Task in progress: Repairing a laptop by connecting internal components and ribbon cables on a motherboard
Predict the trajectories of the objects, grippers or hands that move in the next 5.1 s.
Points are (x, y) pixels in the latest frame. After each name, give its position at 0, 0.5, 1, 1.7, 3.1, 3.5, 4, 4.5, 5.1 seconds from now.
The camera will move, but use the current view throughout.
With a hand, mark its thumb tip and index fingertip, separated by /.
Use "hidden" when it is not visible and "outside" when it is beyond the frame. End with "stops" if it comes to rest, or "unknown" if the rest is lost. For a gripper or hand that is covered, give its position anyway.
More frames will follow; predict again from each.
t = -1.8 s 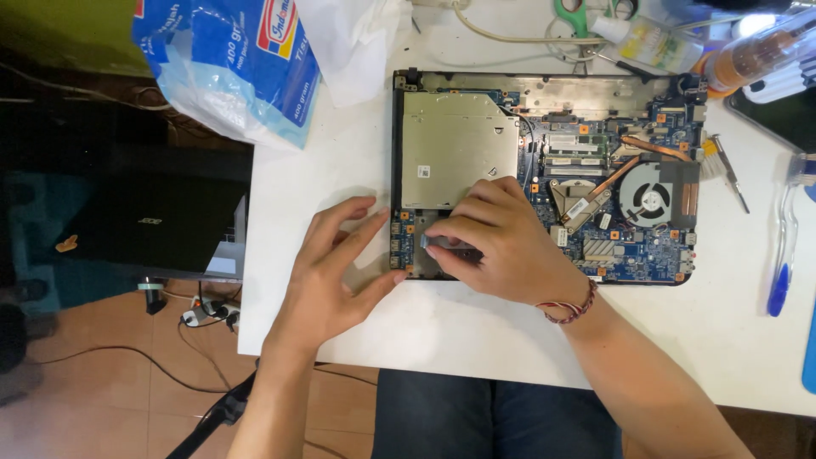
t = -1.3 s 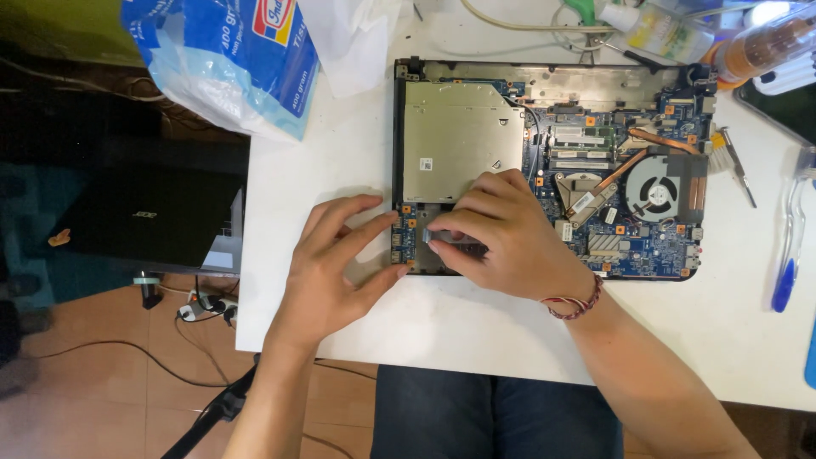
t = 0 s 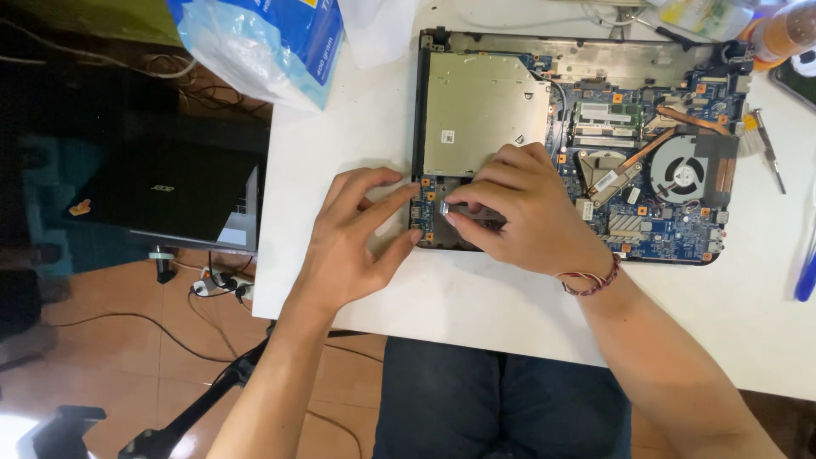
left hand: (418, 228)/(418, 186) (418, 226)/(414, 181) (417, 224)/(419, 187) (408, 218)/(412, 182) stops
right hand: (450, 208)/(454, 204) (448, 207)/(449, 205) (449, 206)/(448, 203) (432, 233)/(437, 191) (420, 242)/(435, 184) (422, 241)/(438, 183) (422, 240)/(436, 184) stops

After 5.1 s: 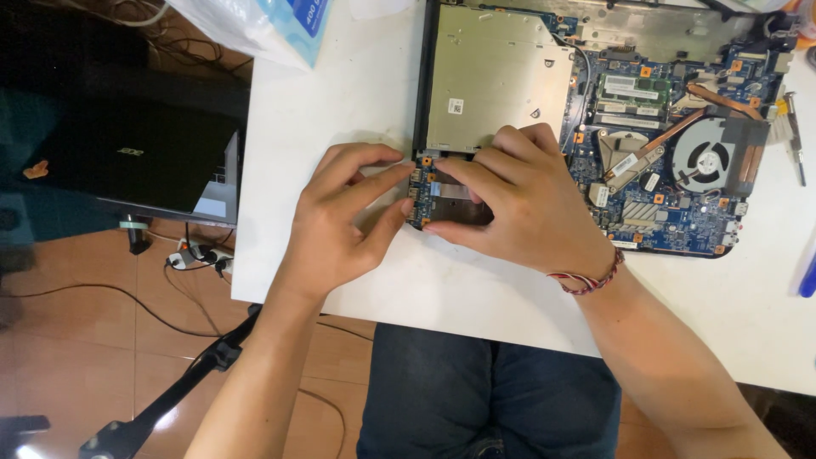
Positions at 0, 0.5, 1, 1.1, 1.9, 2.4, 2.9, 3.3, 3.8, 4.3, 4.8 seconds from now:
small blue USB port circuit board: (421, 193) (423, 190) (423, 189) (423, 189) (422, 190) (421, 187) (453, 167) (440, 189) (422, 188) (427, 190) (430, 190)
left hand: (404, 195)/(412, 169) (410, 193)/(415, 163) (407, 193)/(413, 160) (408, 193)/(414, 160) (397, 188)/(415, 162) (389, 190)/(413, 158) (412, 199)/(418, 171) (429, 208)/(422, 182) (404, 189)/(405, 197) (409, 186)/(411, 194) (410, 185)/(404, 203)
right hand: (423, 227)/(437, 167) (425, 221)/(444, 167) (426, 219)/(441, 164) (425, 219)/(442, 164) (425, 220)/(440, 163) (426, 217)/(441, 167) (489, 160)/(473, 164) (475, 166)/(468, 193) (447, 188)/(451, 178) (437, 197)/(447, 180) (452, 192)/(462, 188)

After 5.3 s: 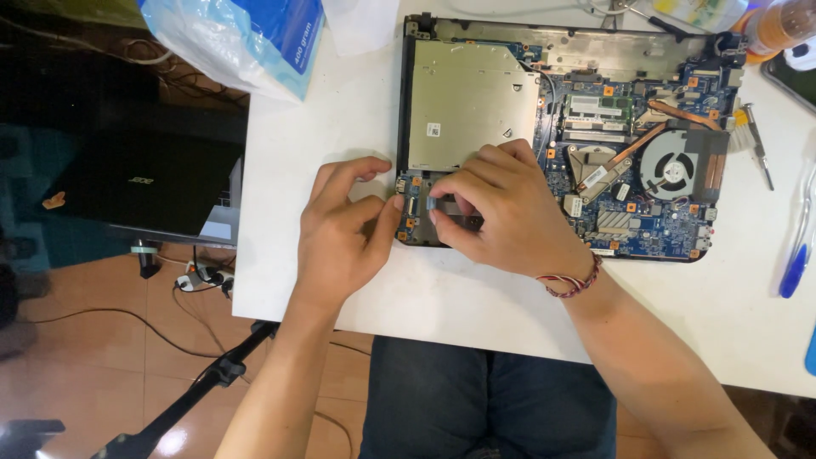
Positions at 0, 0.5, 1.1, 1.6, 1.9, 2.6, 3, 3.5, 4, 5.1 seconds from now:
left hand: (394, 193)/(384, 223) (391, 208)/(383, 224) (422, 236)/(403, 175) (415, 231)/(406, 175) (403, 231)/(411, 177) (419, 225)/(407, 176) (419, 225)/(407, 176) (423, 223)/(408, 176) (417, 217)/(400, 174) (414, 206)/(402, 158)

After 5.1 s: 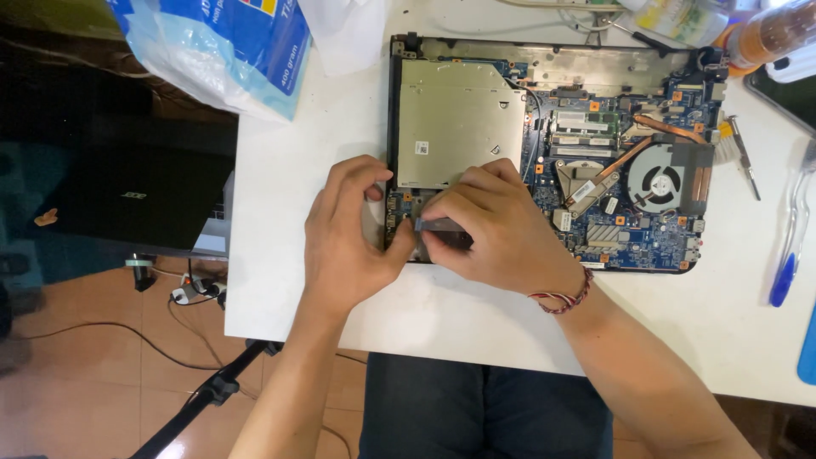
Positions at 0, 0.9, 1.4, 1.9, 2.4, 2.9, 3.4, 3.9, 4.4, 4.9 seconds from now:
left hand: (402, 225)/(388, 178) (398, 220)/(393, 187) (390, 214)/(395, 182) (381, 209)/(390, 182) stops
right hand: (426, 225)/(434, 222) (429, 219)/(434, 225) (424, 219)/(432, 226) (421, 218)/(427, 224) (419, 224)/(428, 226) (418, 220)/(419, 224) (416, 224)/(414, 222) (413, 221)/(414, 222) (412, 226)/(420, 216) (413, 225)/(418, 223)

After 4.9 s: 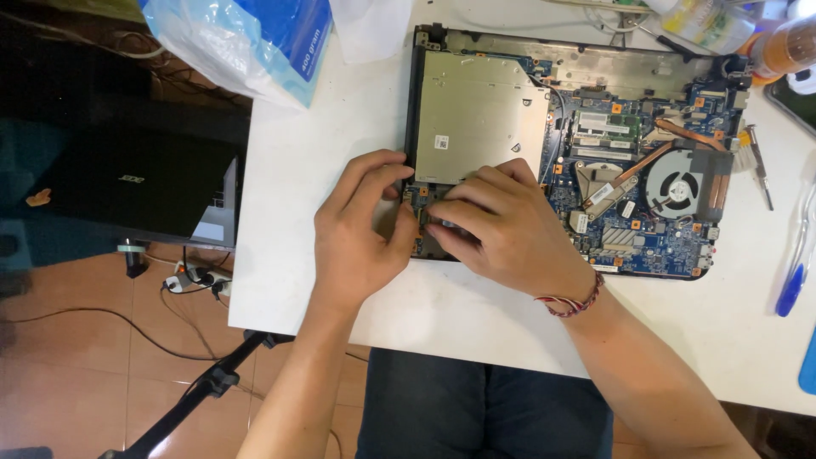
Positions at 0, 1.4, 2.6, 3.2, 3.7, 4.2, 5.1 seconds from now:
left hand: (394, 204)/(409, 174) (399, 204)/(409, 174) (397, 203)/(409, 173) (397, 204)/(409, 174) (417, 249)/(409, 203) (429, 255)/(410, 213) (431, 256)/(411, 213)

